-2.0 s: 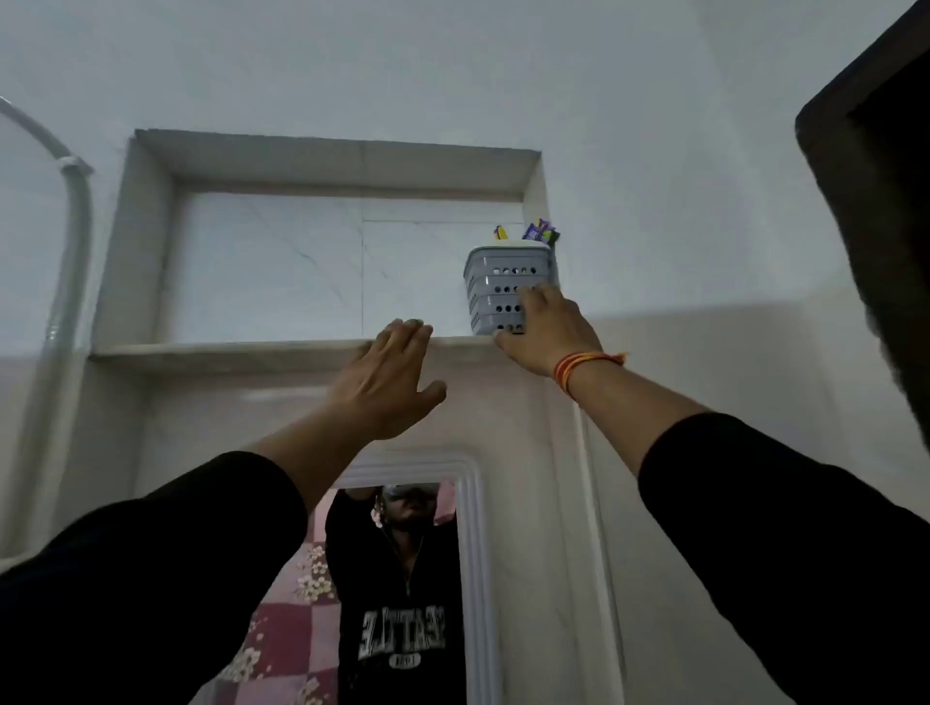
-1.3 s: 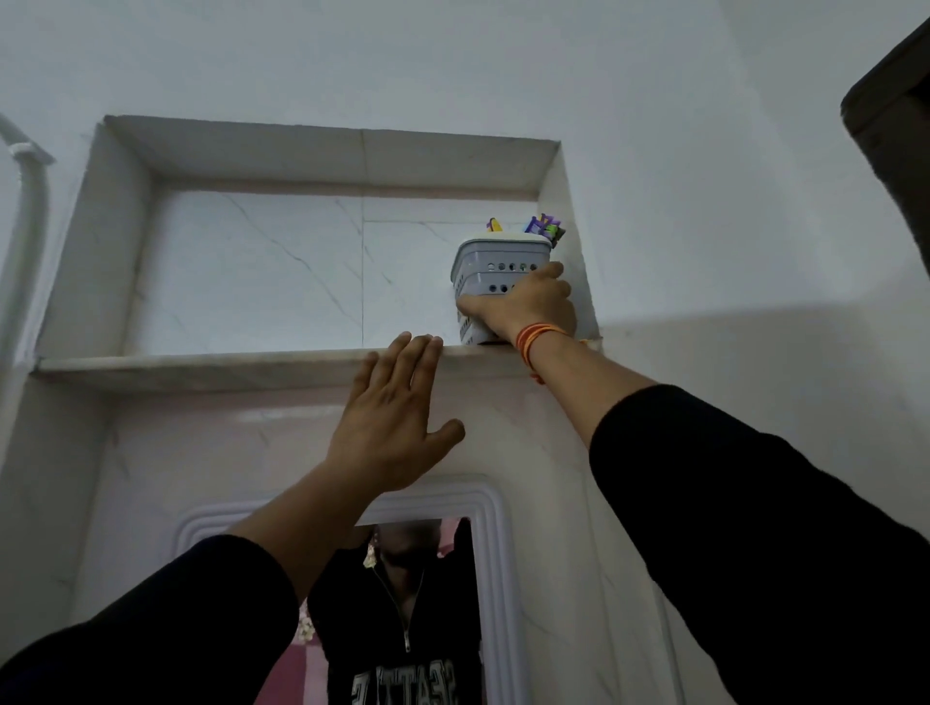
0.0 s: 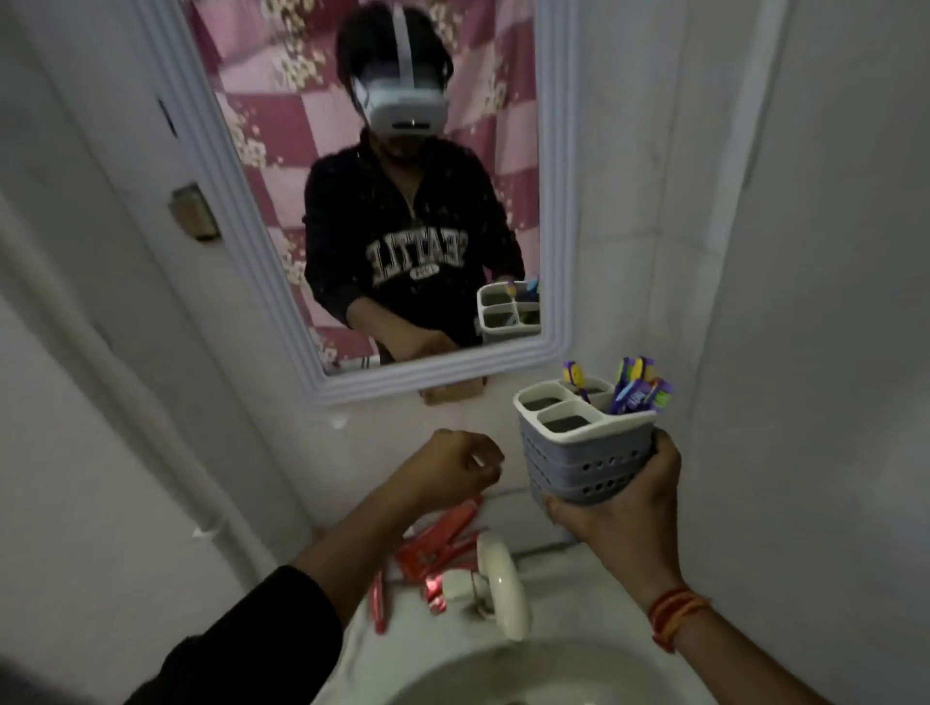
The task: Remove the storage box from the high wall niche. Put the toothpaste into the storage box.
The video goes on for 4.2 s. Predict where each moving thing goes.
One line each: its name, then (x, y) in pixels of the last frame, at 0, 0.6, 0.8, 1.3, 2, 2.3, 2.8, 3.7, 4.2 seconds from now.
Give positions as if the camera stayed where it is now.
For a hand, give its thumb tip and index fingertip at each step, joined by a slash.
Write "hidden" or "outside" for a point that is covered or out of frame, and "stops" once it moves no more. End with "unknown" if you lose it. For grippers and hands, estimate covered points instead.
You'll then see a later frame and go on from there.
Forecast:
gray perforated storage box: (586, 440) (578, 556) (574, 559) (577, 570) stops
small red toothpaste tube: (459, 551) (481, 533) (496, 514) (580, 525) (568, 534) stops
red toothpaste tube: hidden (501, 560) (501, 560) (501, 560) (501, 558) (493, 509) (579, 524) (586, 537) (586, 532)
shiny red toothpaste tube: (437, 592) (437, 592) (437, 592) (437, 592) (437, 592) (437, 592) (437, 592) (441, 602) (522, 504)
left hand: (491, 470)/(496, 463) (479, 534)/(467, 535) (494, 526)/(490, 518) (576, 521)/(578, 508) (499, 550)/(478, 551) (522, 480)/(524, 481) (599, 524)/(584, 510) (507, 563)/(500, 550) (530, 452)/(533, 466)
right hand: (541, 504)/(622, 428) (542, 626)/(609, 553) (537, 636)/(606, 556) (539, 633)/(606, 563) (539, 639)/(612, 575) (537, 636)/(609, 573) (538, 635)/(605, 564) (540, 637)/(606, 574) (540, 636)/(607, 573)

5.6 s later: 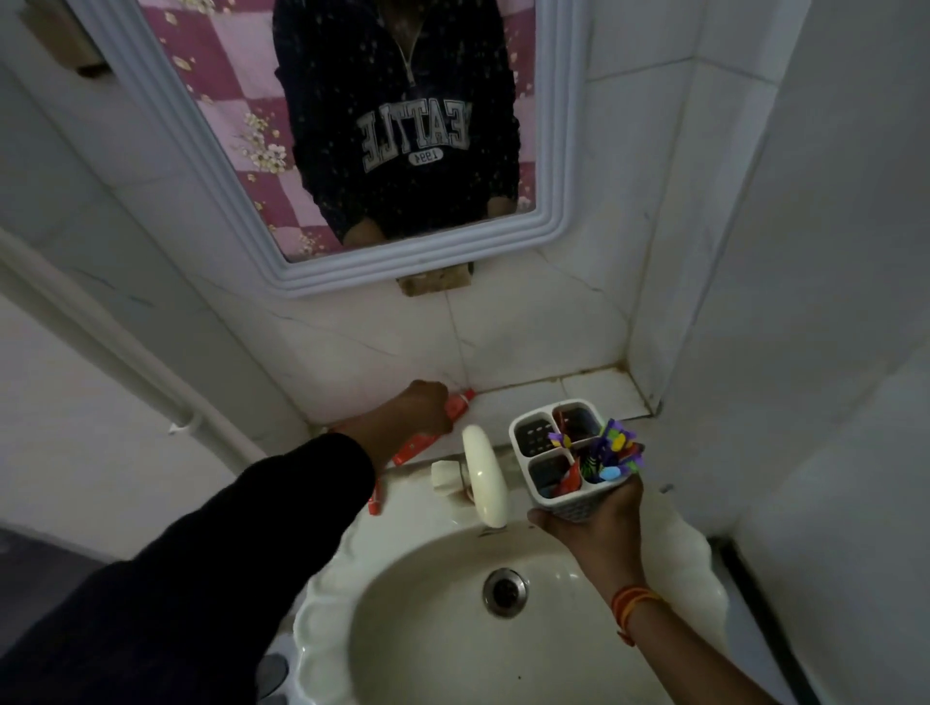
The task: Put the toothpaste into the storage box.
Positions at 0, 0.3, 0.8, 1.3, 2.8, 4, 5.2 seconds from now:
large red toothpaste tube: (433, 427) (455, 409) (490, 411) (527, 433) (552, 475) (552, 479) (543, 476)
slim red toothpaste tube: (375, 499) (375, 499) (375, 499) (375, 499) (414, 391) (537, 436) (529, 440)
red and white toothpaste tube: (347, 431) (347, 431) (347, 431) (347, 431) (347, 431) (345, 445) (549, 427)
left hand: (455, 425)/(441, 408) (448, 424)/(454, 391) (495, 408)/(477, 399) (534, 390)/(540, 380) (435, 415)/(427, 408) (394, 440)/(397, 423) (537, 414)/(531, 413)

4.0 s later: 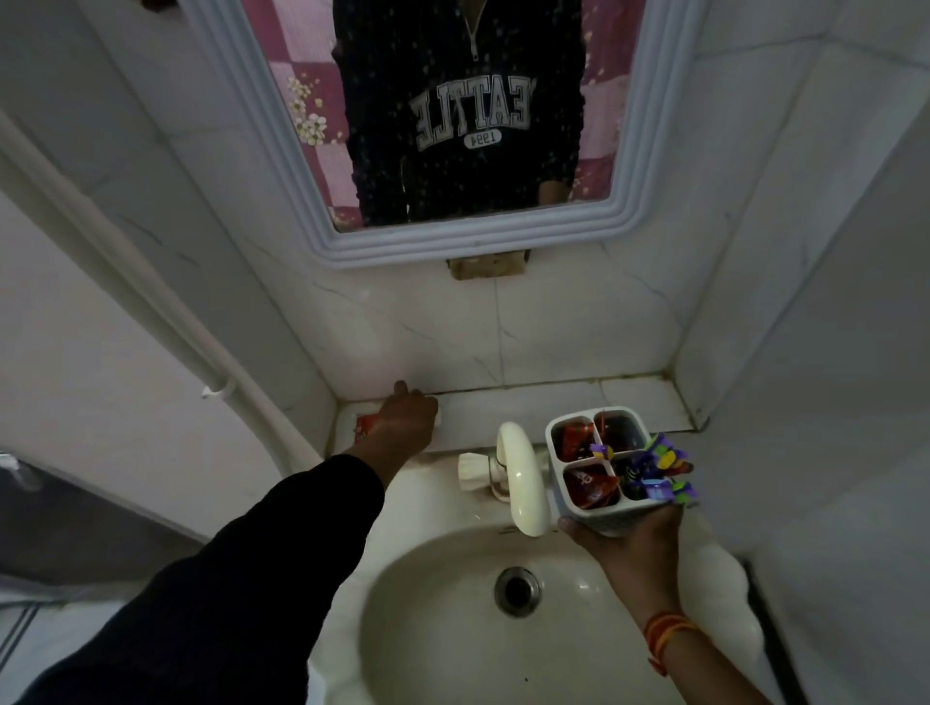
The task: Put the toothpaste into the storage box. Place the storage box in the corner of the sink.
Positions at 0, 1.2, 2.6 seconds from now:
gray perforated storage box: (606, 468) (604, 470) (665, 379)
red toothpaste tube: (618, 432) (617, 433) (684, 344)
shiny red toothpaste tube: (604, 491) (596, 488) (654, 388)
large red toothpaste tube: (586, 487) (577, 484) (636, 385)
slim red toothpaste tube: (574, 440) (567, 444) (631, 351)
red and white toothpaste tube: (372, 424) (604, 437) (655, 333)
left hand: (421, 426)/(425, 408) (584, 419)/(577, 418) (621, 289)/(613, 332)
right hand: (560, 528)/(632, 481) (560, 528)/(637, 480) (610, 418)/(690, 393)

